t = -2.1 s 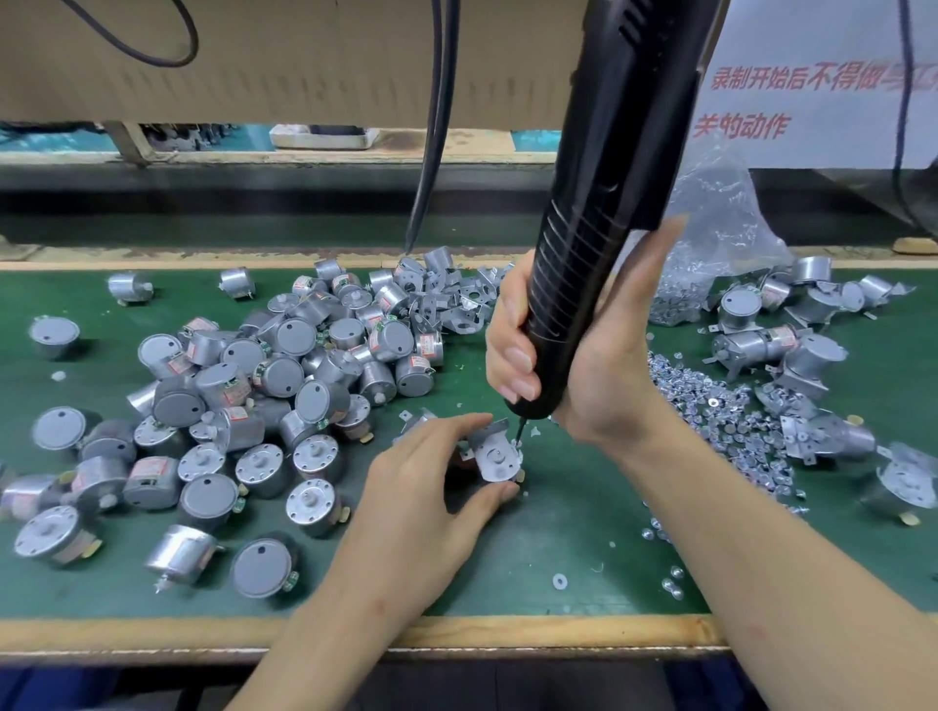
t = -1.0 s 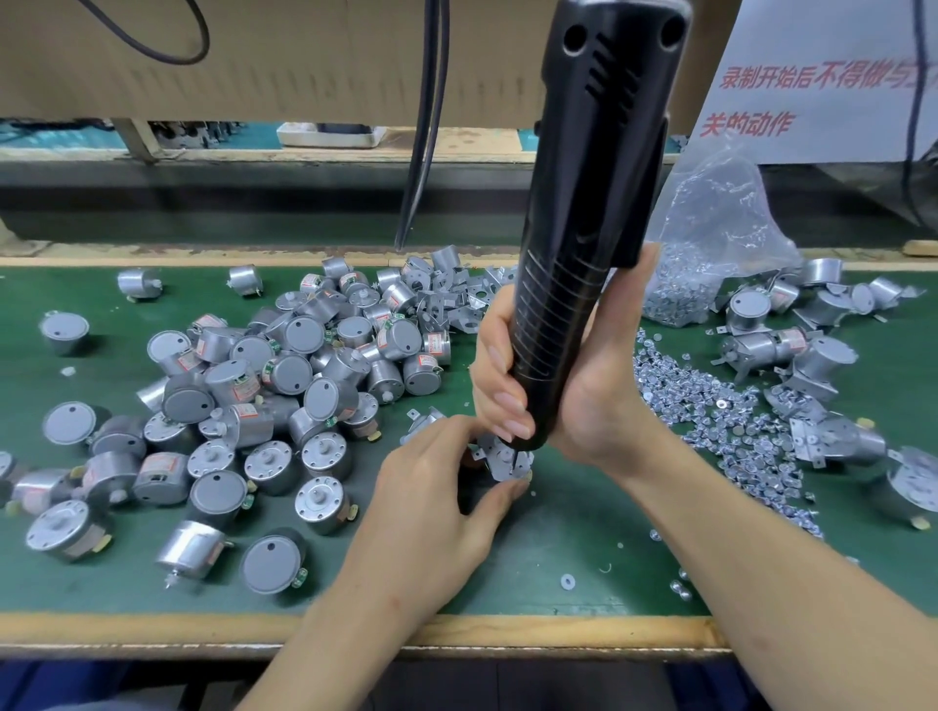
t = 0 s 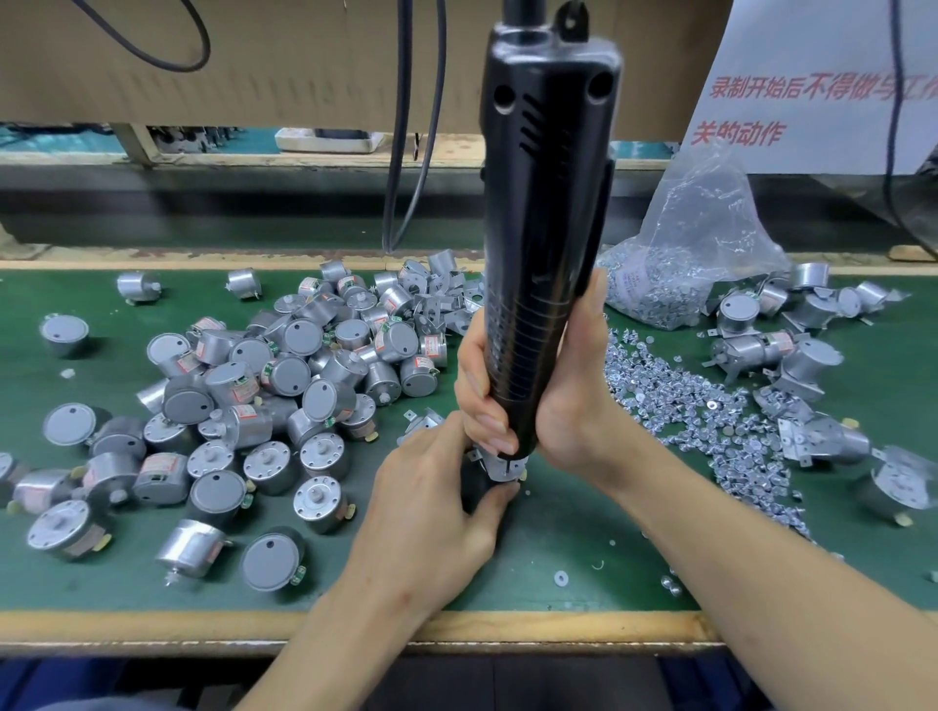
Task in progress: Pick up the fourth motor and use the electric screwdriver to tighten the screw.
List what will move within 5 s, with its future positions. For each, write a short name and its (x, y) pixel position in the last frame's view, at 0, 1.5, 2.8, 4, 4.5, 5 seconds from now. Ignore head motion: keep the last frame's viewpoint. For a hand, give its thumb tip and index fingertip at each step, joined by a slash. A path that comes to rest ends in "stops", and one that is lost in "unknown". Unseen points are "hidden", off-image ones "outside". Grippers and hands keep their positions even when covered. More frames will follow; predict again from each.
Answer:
black electric screwdriver: (539, 242) (584, 228) (595, 220) (594, 201) (579, 192) (582, 186)
left hand: (512, 487)/(508, 464) (518, 485)/(508, 434) (518, 484)/(508, 435) (525, 486)/(513, 433) (526, 487)/(510, 431) (525, 489)/(508, 439)
right hand: (569, 253)/(467, 378) (621, 240)/(524, 320) (638, 235)/(528, 313) (630, 233)/(525, 317) (618, 223)/(504, 346) (625, 213)/(496, 339)

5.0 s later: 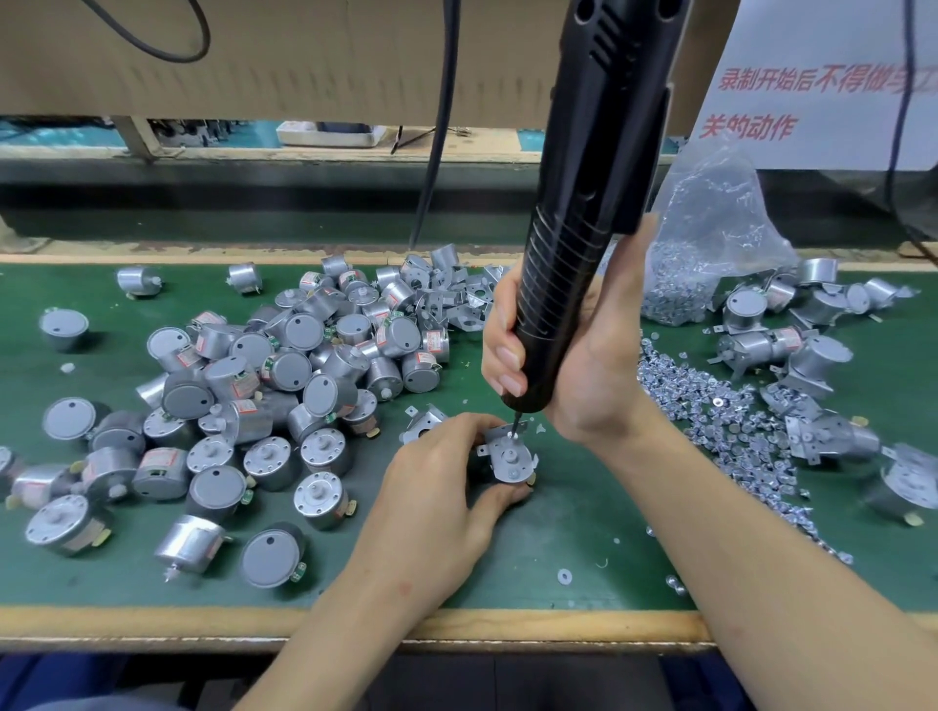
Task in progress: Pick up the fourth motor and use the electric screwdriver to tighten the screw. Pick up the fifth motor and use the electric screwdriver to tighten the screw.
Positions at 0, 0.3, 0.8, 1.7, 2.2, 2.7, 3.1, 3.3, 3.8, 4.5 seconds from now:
black electric screwdriver: (589, 176) (585, 175) (569, 183) (538, 206) (543, 214) (432, 90) stops
silver motor with bracket: (510, 459) (509, 459) (509, 460) (511, 458) (509, 459) (504, 457) (527, 436) (580, 410) (916, 348) hidden
left hand: (528, 486)/(510, 435) (528, 487)/(511, 435) (530, 486)/(512, 434) (529, 480)/(503, 422) (528, 481)/(503, 423) (517, 480)/(503, 424) (503, 479)/(521, 400) (559, 478)/(525, 364) (794, 419)/(787, 410) (583, 418)/(545, 391)
right hand: (634, 204)/(500, 333) (635, 207)/(497, 330) (603, 226)/(490, 338) (571, 229)/(481, 349) (582, 237)/(482, 346) (638, 311)/(576, 311) (524, 463)/(525, 427) (583, 430)/(586, 388) (909, 344)/outside (536, 264)/(587, 182)

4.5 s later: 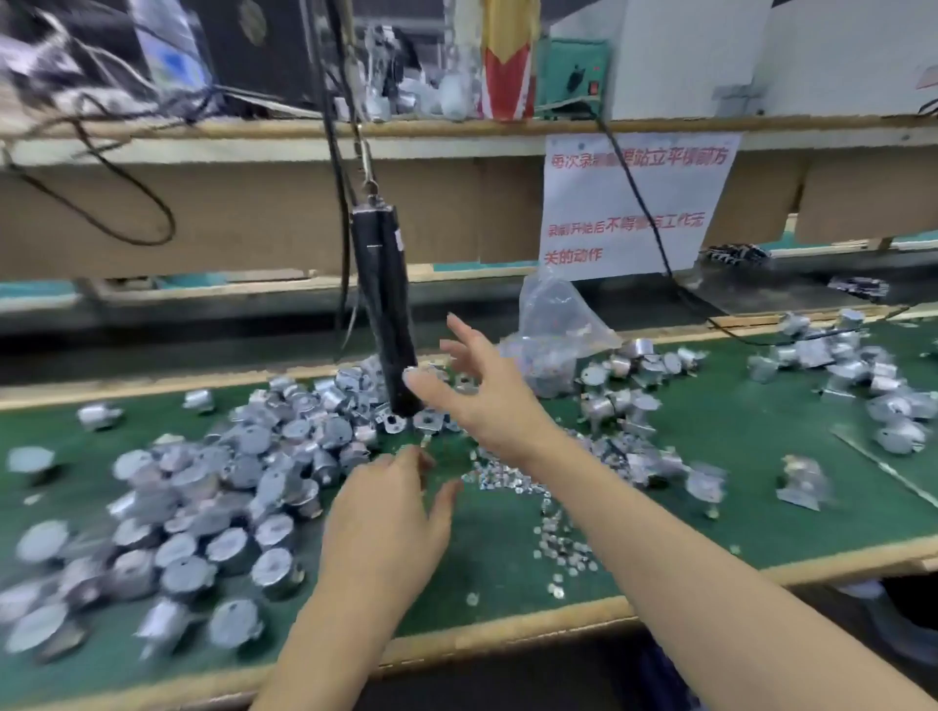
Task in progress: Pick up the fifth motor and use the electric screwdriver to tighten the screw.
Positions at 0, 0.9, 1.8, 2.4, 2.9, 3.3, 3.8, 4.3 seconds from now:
black electric screwdriver: (387, 305) (319, 299) (435, 332) (412, 352) (415, 348) (406, 356) (403, 359) (408, 350)
small silver motor: (277, 572) (402, 539) (404, 529) stops
metal mounting bracket: (350, 502) (350, 502) (350, 502) (360, 509) (371, 513) stops
left hand: (458, 473)/(434, 458) (417, 533)/(402, 504) (419, 540)/(413, 506) (385, 504)/(368, 489) (370, 531)/(365, 497) (378, 528)/(358, 486) stops
right hand: (406, 374)/(443, 315) (305, 328)/(323, 349) (487, 315)/(439, 366) (464, 326)/(421, 391) (469, 327)/(422, 388) (461, 332)/(411, 393) (456, 334)/(407, 397) (464, 328)/(413, 388)

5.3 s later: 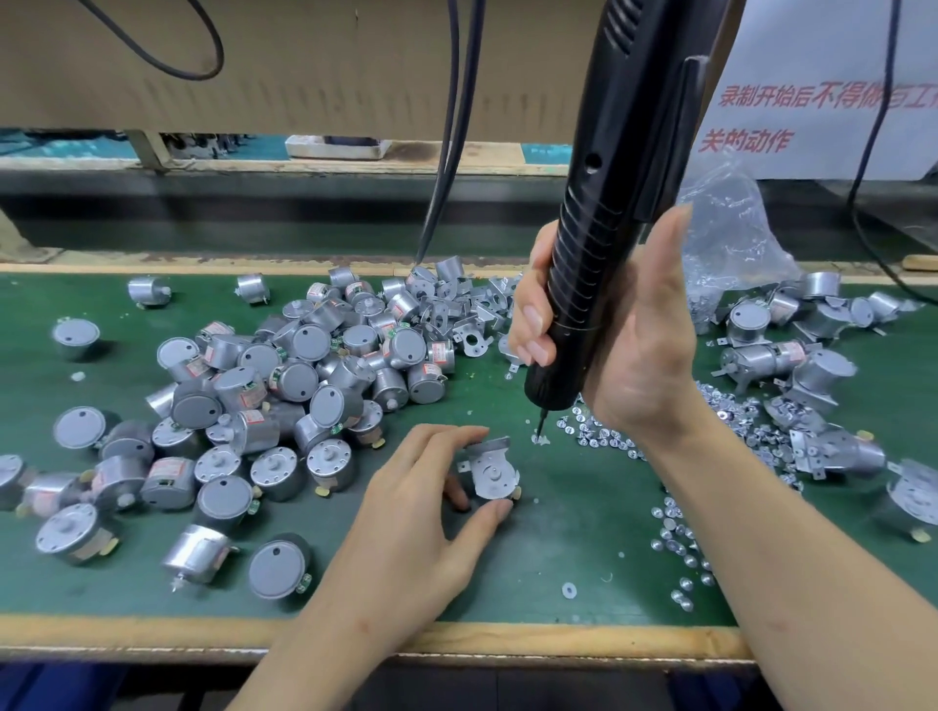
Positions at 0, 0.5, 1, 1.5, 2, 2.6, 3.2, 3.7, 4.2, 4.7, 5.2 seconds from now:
black electric screwdriver: (619, 176) (575, 221) (568, 234) (553, 255) (536, 272) (527, 253) (586, 229) (595, 235) (593, 236) (613, 232) (603, 235)
left hand: (508, 507)/(494, 441) (511, 505)/(499, 449) (509, 504)/(497, 450) (512, 503)/(494, 466) (507, 498)/(490, 470) (507, 499)/(485, 467) (511, 475)/(501, 449) (498, 475)/(500, 449) (521, 480)/(504, 456) (514, 507)/(502, 453) (515, 504)/(501, 454)
right hand: (649, 202)/(521, 269) (608, 249)/(477, 321) (606, 256)/(474, 334) (587, 274)/(461, 347) (553, 290)/(449, 377) (580, 287)/(453, 362) (629, 219)/(519, 294) (633, 220)/(536, 291) (629, 217)/(539, 293) (650, 220)/(553, 282) (643, 221)/(548, 286)

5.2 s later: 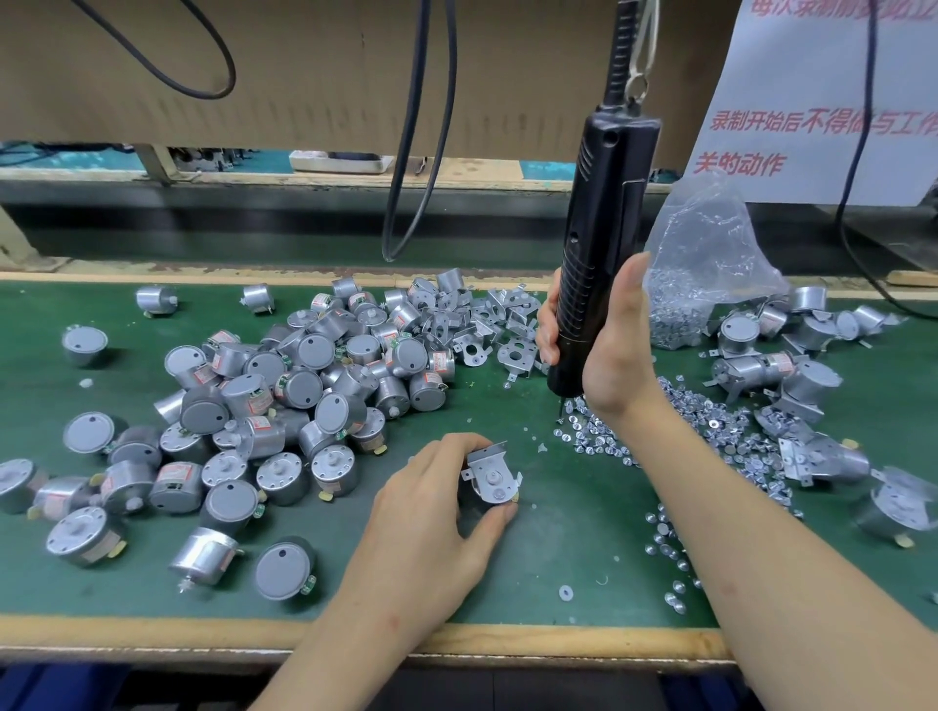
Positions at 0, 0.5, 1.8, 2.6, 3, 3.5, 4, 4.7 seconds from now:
black electric screwdriver: (598, 252) (604, 250) (565, 212) (539, 232) (531, 241) (502, 249) (505, 258) (513, 216)
right hand: (634, 240)/(546, 299) (641, 241)/(549, 294) (612, 248)/(487, 306) (572, 250)/(468, 312) (559, 252)/(463, 314) (532, 260)/(453, 334) (524, 265)/(452, 340) (509, 290)/(471, 339)

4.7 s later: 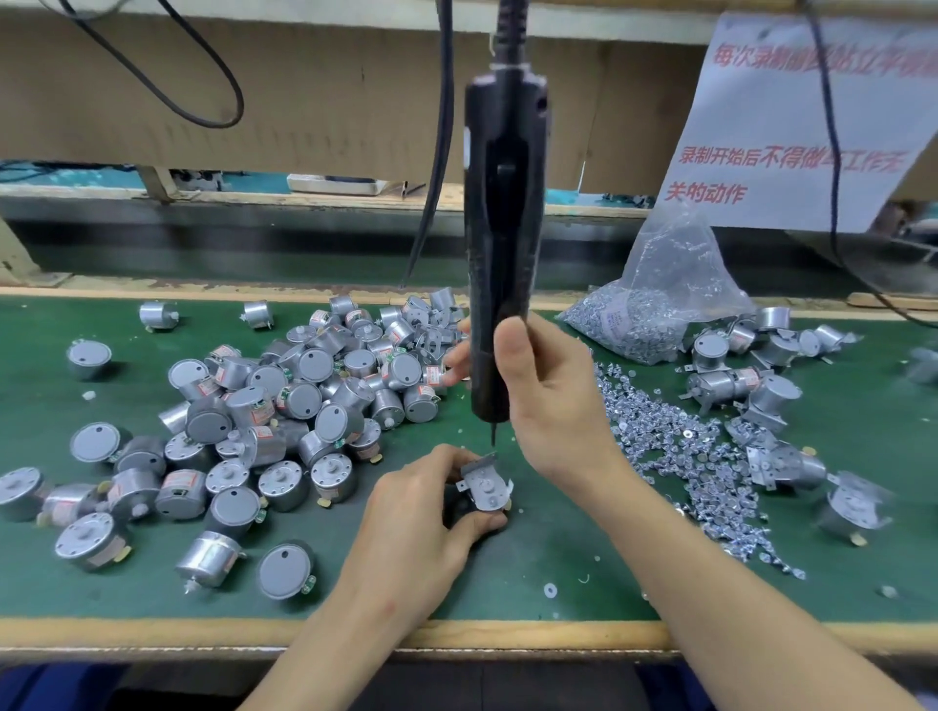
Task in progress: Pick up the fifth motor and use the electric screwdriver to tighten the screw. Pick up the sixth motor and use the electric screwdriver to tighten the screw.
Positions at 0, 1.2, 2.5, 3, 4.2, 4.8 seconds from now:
black electric screwdriver: (503, 242) (477, 184) (546, 244) (529, 254) stops
small silver motor: (287, 572) (287, 572) (457, 448) (450, 482) stops
left hand: (506, 516)/(486, 473) (728, 457)/(704, 436) (476, 465)/(463, 463) (492, 498)/(460, 470) stops
right hand: (498, 309)/(464, 353) (694, 313)/(679, 326) (545, 227)/(504, 296) (542, 251)/(484, 307) (535, 256)/(487, 312) (534, 259)/(487, 318)

